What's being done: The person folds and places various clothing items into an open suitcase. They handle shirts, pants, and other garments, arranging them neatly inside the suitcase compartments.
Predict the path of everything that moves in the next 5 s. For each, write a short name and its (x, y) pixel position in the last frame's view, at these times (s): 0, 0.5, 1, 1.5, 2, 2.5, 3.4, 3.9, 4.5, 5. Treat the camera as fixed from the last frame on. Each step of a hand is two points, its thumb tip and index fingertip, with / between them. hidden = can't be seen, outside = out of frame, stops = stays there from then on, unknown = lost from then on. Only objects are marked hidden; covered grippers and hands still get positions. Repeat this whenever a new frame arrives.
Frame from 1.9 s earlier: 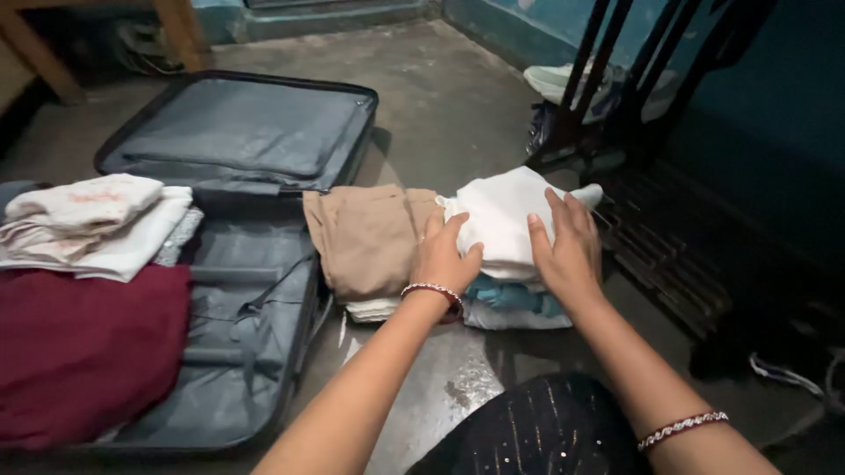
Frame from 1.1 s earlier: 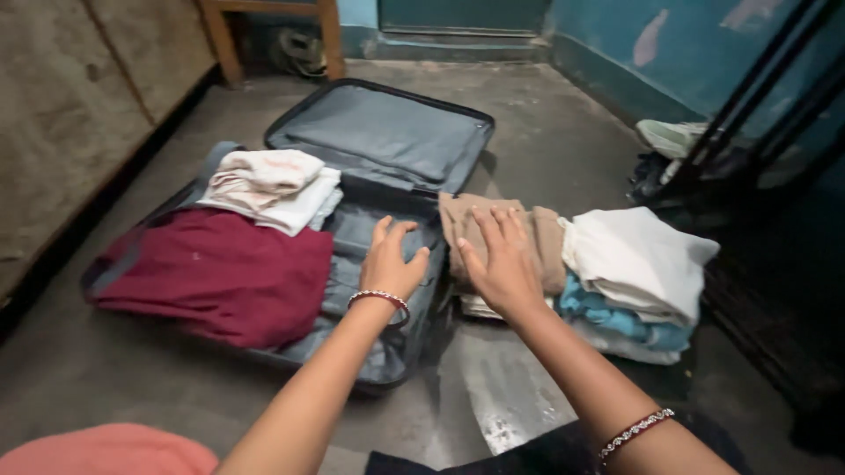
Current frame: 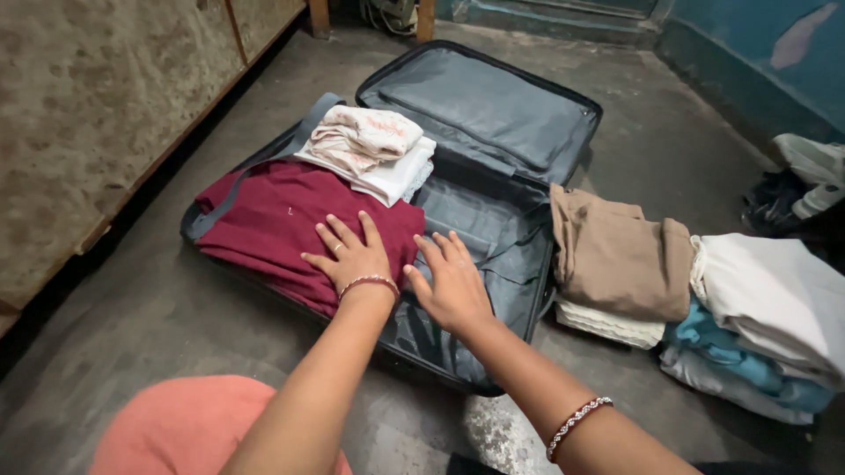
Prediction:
maroon garment: (301, 227) (304, 222) (334, 223) (355, 238) (344, 239) (384, 191) (439, 186) (519, 219) (640, 220) outside
left hand: (389, 261)/(359, 213) (379, 245)/(366, 218) (420, 231)/(410, 214) (414, 219)/(427, 237) (407, 206)/(406, 214) (467, 298)/(466, 324) (429, 195)/(460, 184) (462, 203)/(485, 210) (580, 162)/(602, 173) (812, 156)/(751, 173)
right hand: (408, 270)/(419, 236) (423, 255)/(436, 234) (426, 212)/(391, 232) (426, 231)/(418, 240) (411, 251)/(407, 247) (463, 205)/(462, 204) (559, 186)/(592, 182) (604, 238)/(569, 243) (704, 242)/(695, 205) outside

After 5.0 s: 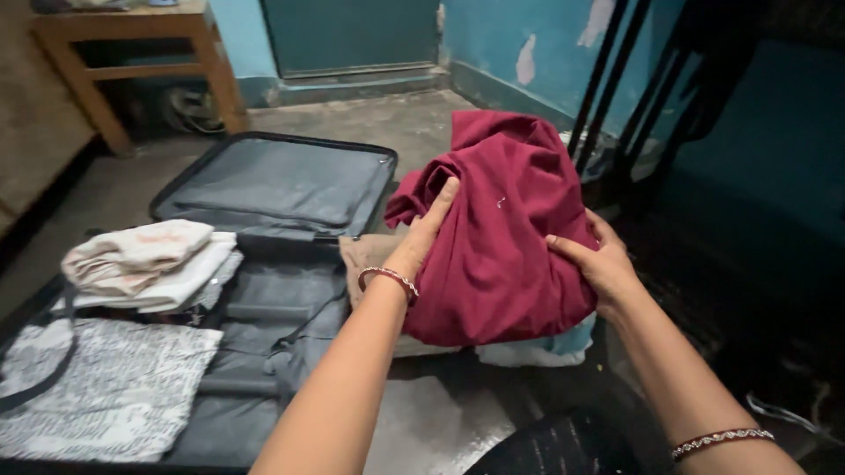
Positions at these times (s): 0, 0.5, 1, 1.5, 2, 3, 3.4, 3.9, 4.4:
maroon garment: (499, 235) (537, 235) (529, 246) (522, 261) stops
left hand: (454, 185)/(456, 198) (515, 223)/(478, 210) (529, 242)/(503, 203) (504, 265)/(475, 247) (491, 267)/(466, 241) (345, 288)/(322, 267) (232, 321)/(208, 297) (177, 363)/(144, 332) (196, 403)/(151, 364)
right hand: (550, 240)/(571, 207) (581, 243)/(609, 217) (546, 252)/(548, 225) (536, 268)/(541, 244) (533, 258)/(547, 231) (413, 290)/(426, 249) (318, 320)/(332, 272) (223, 365)/(229, 317) (205, 389)/(205, 340)

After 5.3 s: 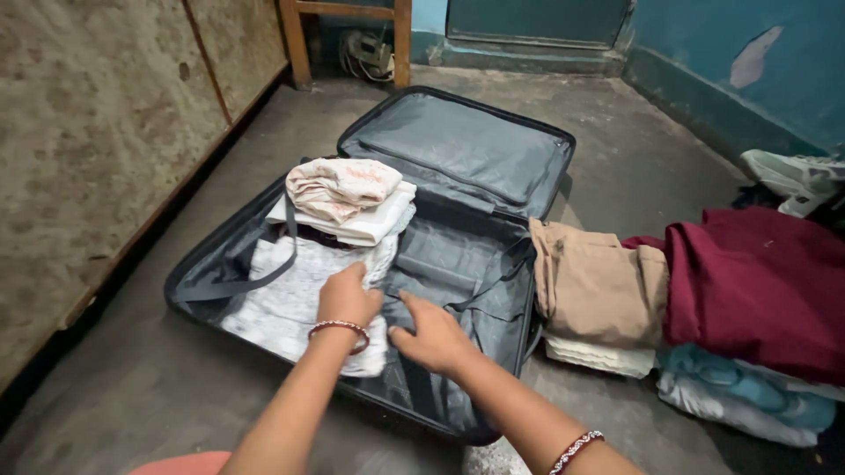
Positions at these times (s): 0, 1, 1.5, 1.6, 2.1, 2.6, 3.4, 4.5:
white garment with black text print: (301, 301) (446, 307) (486, 284) (497, 280) (594, 270) (660, 306) (651, 318) (740, 312)
left hand: (371, 292)/(364, 280) (420, 296)/(415, 280) (473, 273)/(474, 264) (483, 267)/(483, 254) (577, 248)/(581, 241) (637, 343)/(630, 291) (620, 324)/(599, 281) (658, 337)/(675, 284)
right hand: (392, 329)/(402, 289) (501, 284)/(488, 252) (570, 317)/(532, 295) (568, 324)/(542, 299) (619, 320)/(608, 293) (708, 334)/(726, 307) (725, 359)/(763, 305) (777, 414)/(824, 326)

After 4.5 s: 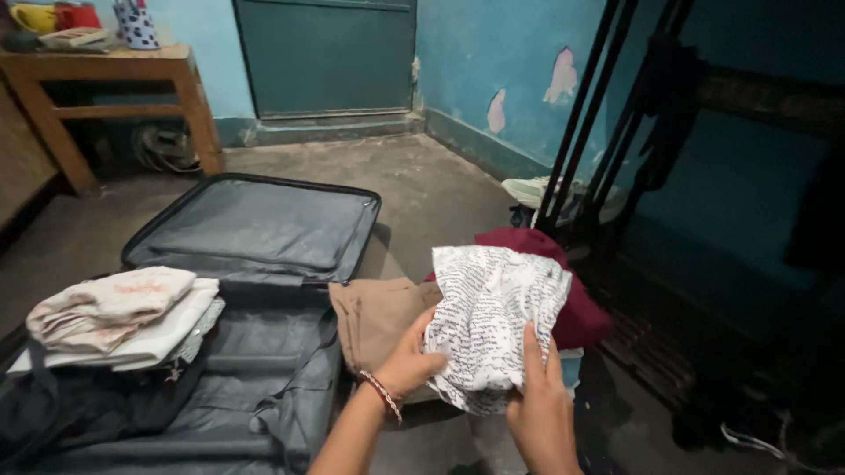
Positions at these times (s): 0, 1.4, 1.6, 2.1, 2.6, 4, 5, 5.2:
white garment with black text print: (495, 319) (520, 297) (539, 266) (522, 287) stops
left hand: (446, 359)/(453, 309) (480, 289)/(463, 257) (499, 243)/(469, 208) (468, 294)/(433, 259) (399, 310)/(374, 273) (189, 388)/(165, 358) (201, 440)/(188, 400) (194, 450)/(186, 414)
right hand: (526, 394)/(531, 317) (477, 346)/(530, 310) (495, 307)/(560, 267) (454, 344)/(508, 301) (400, 337)/(437, 281) (234, 427)/(238, 357) (238, 455)/(254, 436) (256, 446)/(260, 407)

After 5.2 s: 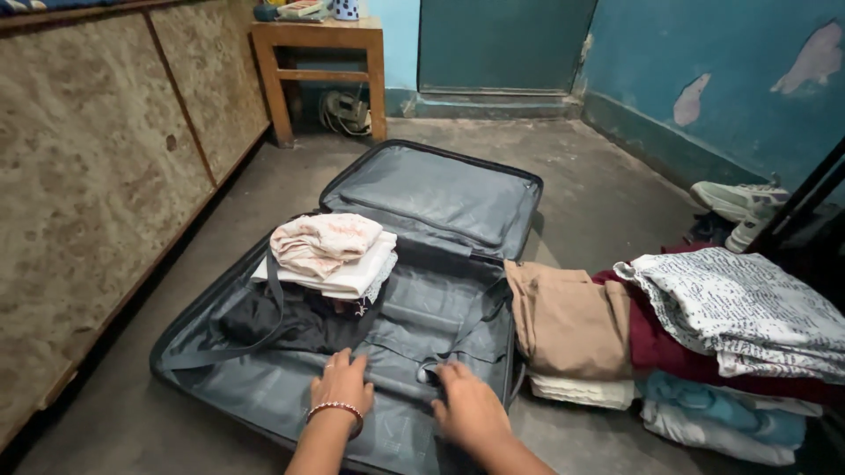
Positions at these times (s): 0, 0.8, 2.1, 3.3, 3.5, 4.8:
open gray suitcase: (396, 296) (397, 296) (357, 329) (339, 325) stops
left hand: (371, 389)/(366, 355) (385, 397)/(364, 364) (395, 453)/(343, 424) (376, 441)/(353, 422) (376, 437)/(353, 424) (381, 443)/(351, 417)
right hand: (434, 403)/(438, 367) (438, 406)/(417, 379) (442, 444)/(406, 416) (422, 428)/(404, 413) (424, 426)/(416, 422) (430, 435)/(410, 412)

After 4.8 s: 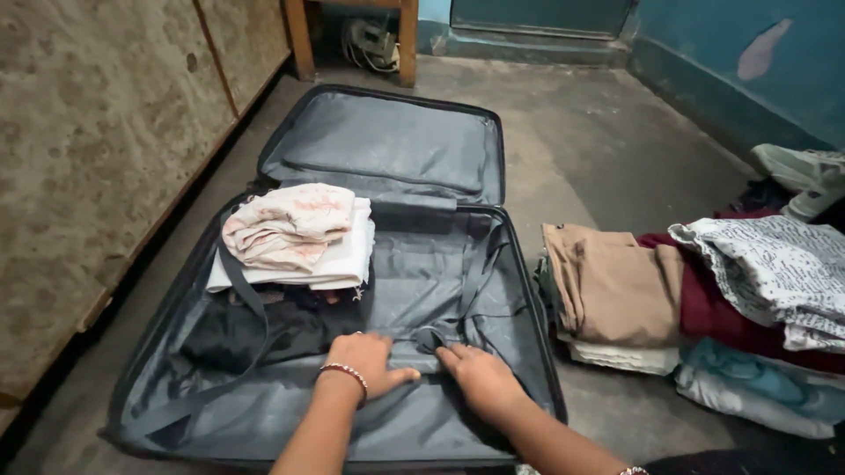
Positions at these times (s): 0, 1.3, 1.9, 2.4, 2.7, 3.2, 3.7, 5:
cream garment with pink print: (288, 226) (288, 226) (288, 226) (208, 218) (253, 236) (287, 251) (437, 254) (609, 259)
open gray suitcase: (370, 264) (309, 264) stops
left hand: (416, 378)/(384, 352) (356, 337)/(335, 322) (276, 257)/(231, 203) (234, 242)/(232, 223) (269, 253)/(261, 249) (269, 247)/(278, 249) (413, 254)/(403, 231) (583, 262)/(545, 243)
right hand: (462, 374)/(442, 352) (364, 375)/(363, 354) (303, 261)/(299, 263) (284, 217)/(268, 248) (285, 250)/(280, 239) (317, 267)/(304, 235) (469, 242)/(450, 241) (614, 270)/(620, 239)

